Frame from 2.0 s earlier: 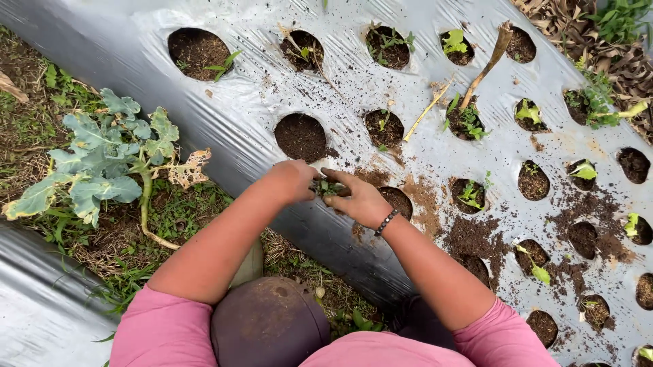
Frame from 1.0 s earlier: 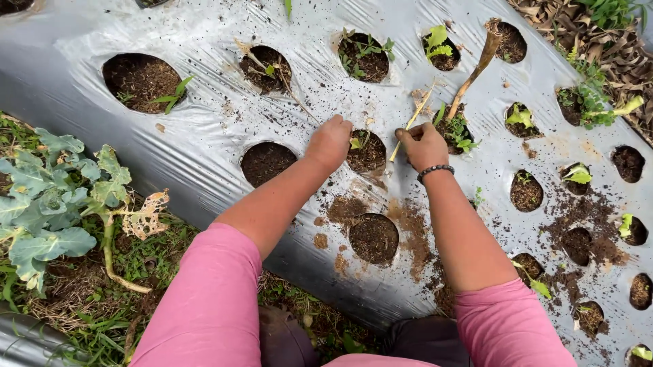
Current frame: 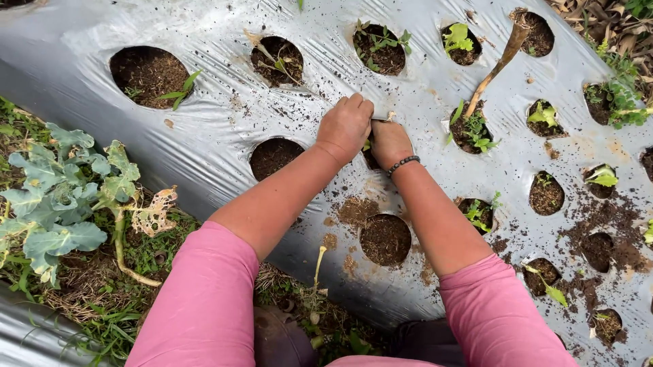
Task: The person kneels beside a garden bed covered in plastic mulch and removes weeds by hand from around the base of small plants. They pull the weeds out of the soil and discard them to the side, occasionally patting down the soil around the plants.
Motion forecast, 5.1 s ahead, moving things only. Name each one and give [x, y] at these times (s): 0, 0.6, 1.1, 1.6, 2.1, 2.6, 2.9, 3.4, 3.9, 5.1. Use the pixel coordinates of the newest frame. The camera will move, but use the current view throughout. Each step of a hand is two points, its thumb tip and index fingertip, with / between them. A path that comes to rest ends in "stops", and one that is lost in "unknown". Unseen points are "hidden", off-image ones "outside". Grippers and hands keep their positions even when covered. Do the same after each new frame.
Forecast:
feathery green weed: [495, 201] [495, 201] [495, 201] [495, 201] [495, 201] [495, 201] [495, 201] [495, 201] [484, 195] [482, 193]
small green weed sprig: [395, 142] [420, 151] hidden hidden hidden hidden hidden hidden hidden hidden
left hand: [365, 120]/[364, 117] [343, 129]/[360, 121] [382, 140]/[375, 136] [340, 216]/[343, 203] [368, 229]/[371, 222] [358, 230]/[361, 227] [362, 237]/[362, 234] [365, 262]/[345, 242] [474, 216]/[467, 212] [454, 217]/[470, 215]
right hand: [373, 135]/[373, 132] [412, 149]/[409, 141] [394, 234]/[379, 218] [393, 256]/[390, 232] [394, 256]/[402, 219] [385, 251]/[392, 222] [366, 240]/[368, 225] [460, 234]/[461, 228] [478, 215]/[473, 210] [472, 223]/[475, 215]

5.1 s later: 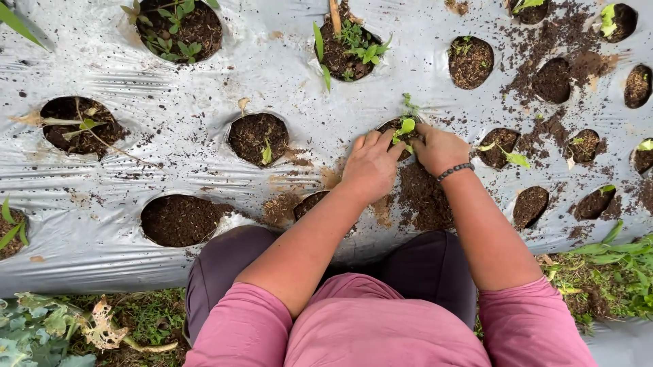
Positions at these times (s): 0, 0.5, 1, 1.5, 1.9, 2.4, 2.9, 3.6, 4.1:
feathery green weed: [409, 106] [475, 105] [461, 27] [467, 26] [479, 38] [469, 83] [477, 91] [472, 81] [444, 77]
left hand: [385, 160]/[402, 146] [386, 157]/[392, 146] [381, 117]/[384, 104] [351, 86]/[354, 72] [350, 82]/[354, 68] [356, 82]/[359, 70] [355, 83]/[357, 70] [358, 83]/[359, 72] [323, 71]/[318, 56]
right hand: [415, 140]/[416, 128] [448, 122]/[449, 124] [450, 65]/[469, 39] [446, 53]/[445, 50] [463, 55]/[467, 53] [487, 60]/[493, 65] [499, 62]/[501, 66] [447, 94]/[474, 69] [444, 92]/[452, 80]

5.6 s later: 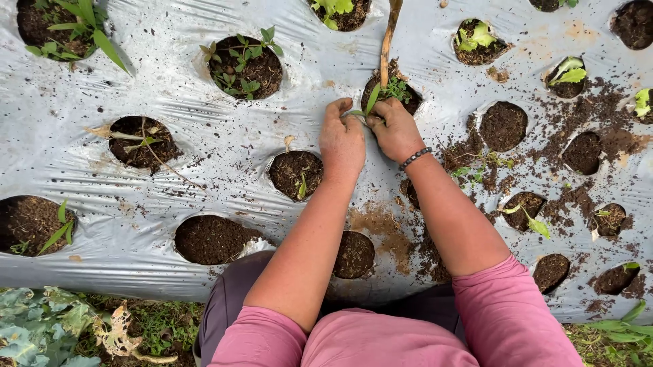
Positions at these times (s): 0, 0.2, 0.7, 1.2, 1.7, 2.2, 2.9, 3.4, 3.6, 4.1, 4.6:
thick dried brown stalk with root: [388, 41] [388, 41] [388, 41] [384, 32] [519, 87] [532, 31] [397, 62] [315, 96] [304, 76] [360, 80] [375, 80]
bunch of green weeds with grass blades: [386, 95] [410, 91] [403, 89] [387, 81] [449, 103] [453, 84] [401, 103] [386, 107] [394, 106] [410, 116] [381, 99]
left hand: [345, 114]/[345, 100] [354, 116]/[354, 101] [358, 118]/[358, 104] [360, 117]/[360, 105] [363, 118]/[367, 104] [372, 122]/[372, 107] [374, 118]/[366, 101] [354, 116]/[357, 110] [346, 109]/[347, 100] [365, 128]/[358, 115] [356, 136]/[351, 119]
right hand: [369, 119]/[370, 114] [416, 103]/[419, 102] [387, 94]/[392, 87] [370, 93]/[390, 80] [433, 96]/[447, 91] [441, 85]/[447, 72] [388, 106]/[402, 96] [372, 103]/[389, 86] [398, 99]/[400, 88] [410, 128]/[411, 122] [381, 120]/[389, 96]

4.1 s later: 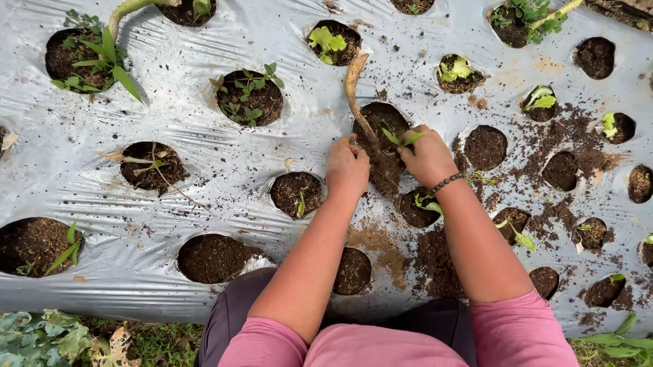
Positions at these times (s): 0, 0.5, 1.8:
thick dried brown stalk with root: [354, 107] [368, 107] [400, 129]
bunch of green weeds with grass blades: [401, 139] [374, 123] [373, 213]
left hand: [360, 150]/[353, 138] [352, 156]/[347, 142] [370, 173]/[365, 159]
right hand: [401, 150]/[402, 144] [374, 143]/[380, 121] [398, 176]/[405, 156]

